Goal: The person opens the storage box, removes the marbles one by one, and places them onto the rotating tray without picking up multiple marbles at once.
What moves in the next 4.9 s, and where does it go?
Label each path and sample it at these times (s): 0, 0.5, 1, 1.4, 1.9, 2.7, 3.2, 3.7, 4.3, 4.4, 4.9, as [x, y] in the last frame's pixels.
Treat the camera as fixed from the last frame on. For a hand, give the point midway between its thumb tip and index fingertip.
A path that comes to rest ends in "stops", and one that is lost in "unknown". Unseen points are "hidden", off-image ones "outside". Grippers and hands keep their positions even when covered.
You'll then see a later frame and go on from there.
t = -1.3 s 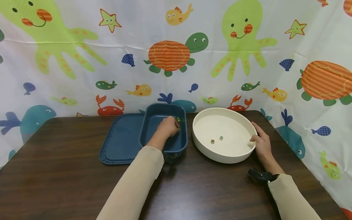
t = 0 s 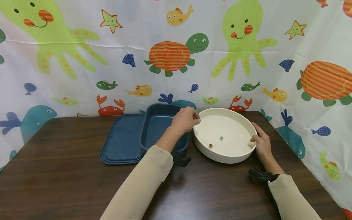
green glass marble: [199, 119] [218, 131] [215, 139] stops
left hand: [188, 121] [206, 131] [203, 137] [204, 135] [190, 120] [167, 124] [167, 127] [166, 127] [168, 129] stops

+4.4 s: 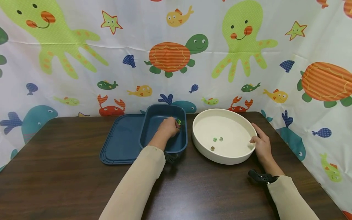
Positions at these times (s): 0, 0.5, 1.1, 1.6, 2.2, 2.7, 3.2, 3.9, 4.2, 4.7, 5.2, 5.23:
pale olive glass marble: hidden hidden [181, 124] [192, 120] [215, 132] [227, 141] [230, 147] stops
left hand: [168, 129] [168, 130] [170, 126] [181, 120] [202, 132] [213, 140] [215, 145] [213, 140] [200, 126] [176, 121] [169, 128] [169, 129]

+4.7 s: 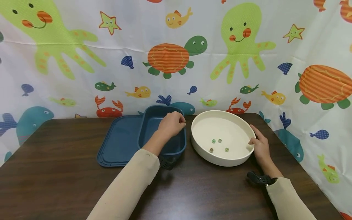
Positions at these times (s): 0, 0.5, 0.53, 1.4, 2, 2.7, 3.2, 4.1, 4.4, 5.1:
red glass marble: hidden hidden hidden hidden [179, 127] [196, 127] [212, 134] [218, 143] stops
left hand: [175, 123] [168, 129] [168, 130] [168, 133] [170, 127] [185, 127] [200, 135] [206, 143] [205, 143] [204, 139]

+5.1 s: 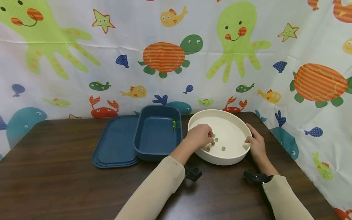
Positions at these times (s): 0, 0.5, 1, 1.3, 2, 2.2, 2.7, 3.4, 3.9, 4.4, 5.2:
gray-brown glass marble: [174, 129] hidden hidden hidden hidden hidden [178, 121] [199, 119] [210, 129] [211, 135] [212, 137]
left hand: [200, 138] [177, 121] [164, 124] [163, 128] [165, 132] [164, 132] [168, 120] [189, 120] [198, 129] [199, 134] [199, 135]

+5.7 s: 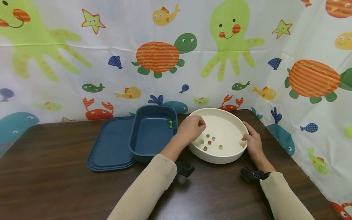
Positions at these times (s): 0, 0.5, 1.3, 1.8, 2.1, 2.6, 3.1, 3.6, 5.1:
lime green glass marble: [171, 126] hidden hidden hidden hidden hidden [173, 126] [182, 118] [205, 137]
left hand: [194, 125] [176, 117] [161, 126] [160, 129] [161, 130] [161, 130] [162, 125] [171, 118] [194, 136]

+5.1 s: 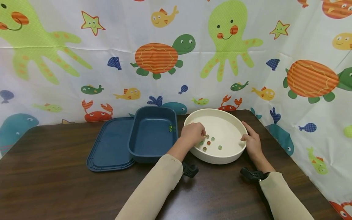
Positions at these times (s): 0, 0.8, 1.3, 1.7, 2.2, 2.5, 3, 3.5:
green swirl glass marble: [171, 130] [171, 130] hidden hidden hidden [169, 130] [171, 128] [182, 123]
left hand: [193, 137] [190, 126] [167, 117] [159, 126] [159, 129] [160, 132] [161, 127] [173, 123]

